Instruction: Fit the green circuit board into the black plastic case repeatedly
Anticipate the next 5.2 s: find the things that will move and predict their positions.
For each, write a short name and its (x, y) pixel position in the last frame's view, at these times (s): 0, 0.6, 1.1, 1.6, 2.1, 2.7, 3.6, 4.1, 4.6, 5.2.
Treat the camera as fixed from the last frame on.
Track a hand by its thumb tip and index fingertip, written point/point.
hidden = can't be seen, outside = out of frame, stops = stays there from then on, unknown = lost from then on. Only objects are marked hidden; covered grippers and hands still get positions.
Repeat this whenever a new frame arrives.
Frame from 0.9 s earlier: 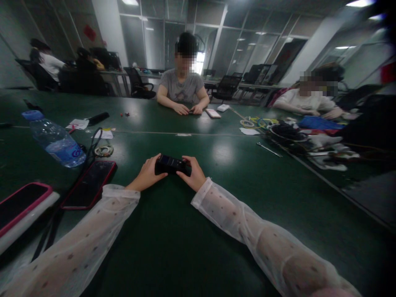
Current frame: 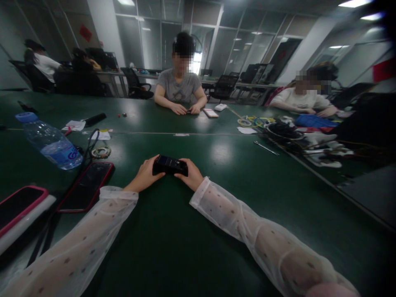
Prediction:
black plastic case: (171, 165) (188, 154) (186, 158) (186, 159) (185, 160) (187, 160) (172, 161) (172, 162) (170, 165) (171, 165)
right hand: (176, 175)/(179, 161) (190, 162)/(197, 153) (188, 166)/(194, 154) (188, 167)/(193, 156) (187, 168)/(192, 157) (188, 167)/(193, 157) (179, 170)/(181, 155) (178, 170)/(180, 155) (176, 174)/(178, 159) (175, 175)/(178, 159)

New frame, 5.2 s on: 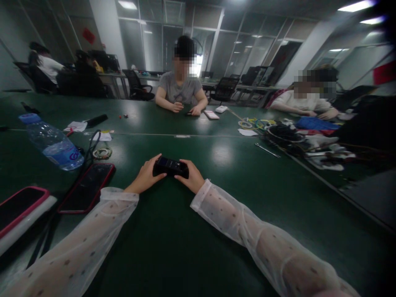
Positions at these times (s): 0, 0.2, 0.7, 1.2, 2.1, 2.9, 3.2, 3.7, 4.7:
black plastic case: (171, 167) (171, 168) (179, 159) (191, 158) (188, 163) (190, 161) (178, 161) (173, 164) (171, 168)
right hand: (176, 177)/(179, 161) (177, 177)/(179, 162) (183, 168)/(190, 154) (194, 165)/(199, 154) (189, 172)/(195, 160) (192, 167)/(199, 158) (184, 169)/(189, 155) (180, 171)/(182, 156) (176, 177)/(179, 161)

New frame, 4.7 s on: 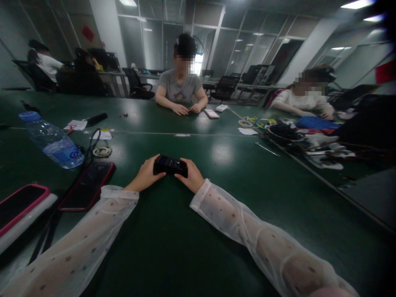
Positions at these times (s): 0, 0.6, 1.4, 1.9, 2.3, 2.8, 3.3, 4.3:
black plastic case: (171, 166) (186, 153) (185, 160) (186, 159) (189, 156) (180, 154) (173, 161) (171, 166)
right hand: (176, 175)/(179, 159) (189, 163)/(197, 152) (188, 168)/(192, 157) (188, 167)/(194, 159) (189, 165)/(196, 156) (186, 164)/(192, 151) (181, 169)/(184, 153) (178, 175)/(179, 161)

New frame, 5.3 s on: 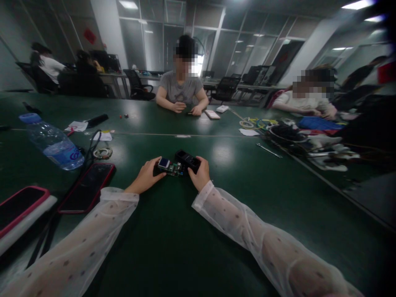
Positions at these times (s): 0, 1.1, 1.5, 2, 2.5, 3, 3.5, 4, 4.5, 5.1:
black plastic case: (187, 161) (187, 163) (187, 162) (188, 162) (177, 160) (174, 163) (173, 165) (171, 167) (171, 167) (181, 158)
right hand: (191, 168)/(196, 157) (188, 170)/(194, 158) (187, 171)/(194, 158) (189, 168)/(195, 158) (183, 170)/(189, 156) (181, 173)/(183, 159) (180, 173)/(182, 159) (177, 176)/(181, 159) (178, 178)/(179, 162) (185, 168)/(192, 154)

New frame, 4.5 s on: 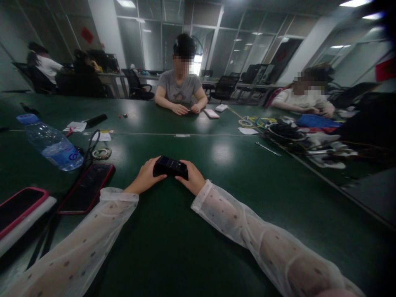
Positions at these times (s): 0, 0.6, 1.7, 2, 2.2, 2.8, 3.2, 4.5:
black plastic case: (171, 167) (181, 157) (182, 162) stops
right hand: (177, 177)/(179, 161) (185, 167)/(192, 153) (188, 170)/(188, 157) stops

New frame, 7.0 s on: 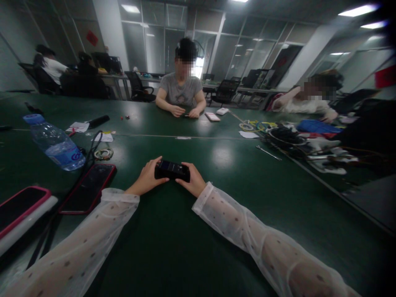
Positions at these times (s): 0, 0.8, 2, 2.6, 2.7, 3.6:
black plastic case: (173, 170) (186, 163) (185, 165) (184, 165) (185, 165) (181, 160)
right hand: (178, 180)/(181, 163) (190, 170)/(195, 158) (190, 173)/(192, 159) (189, 172)/(191, 159) (190, 172)/(191, 159) (187, 169)/(193, 157)

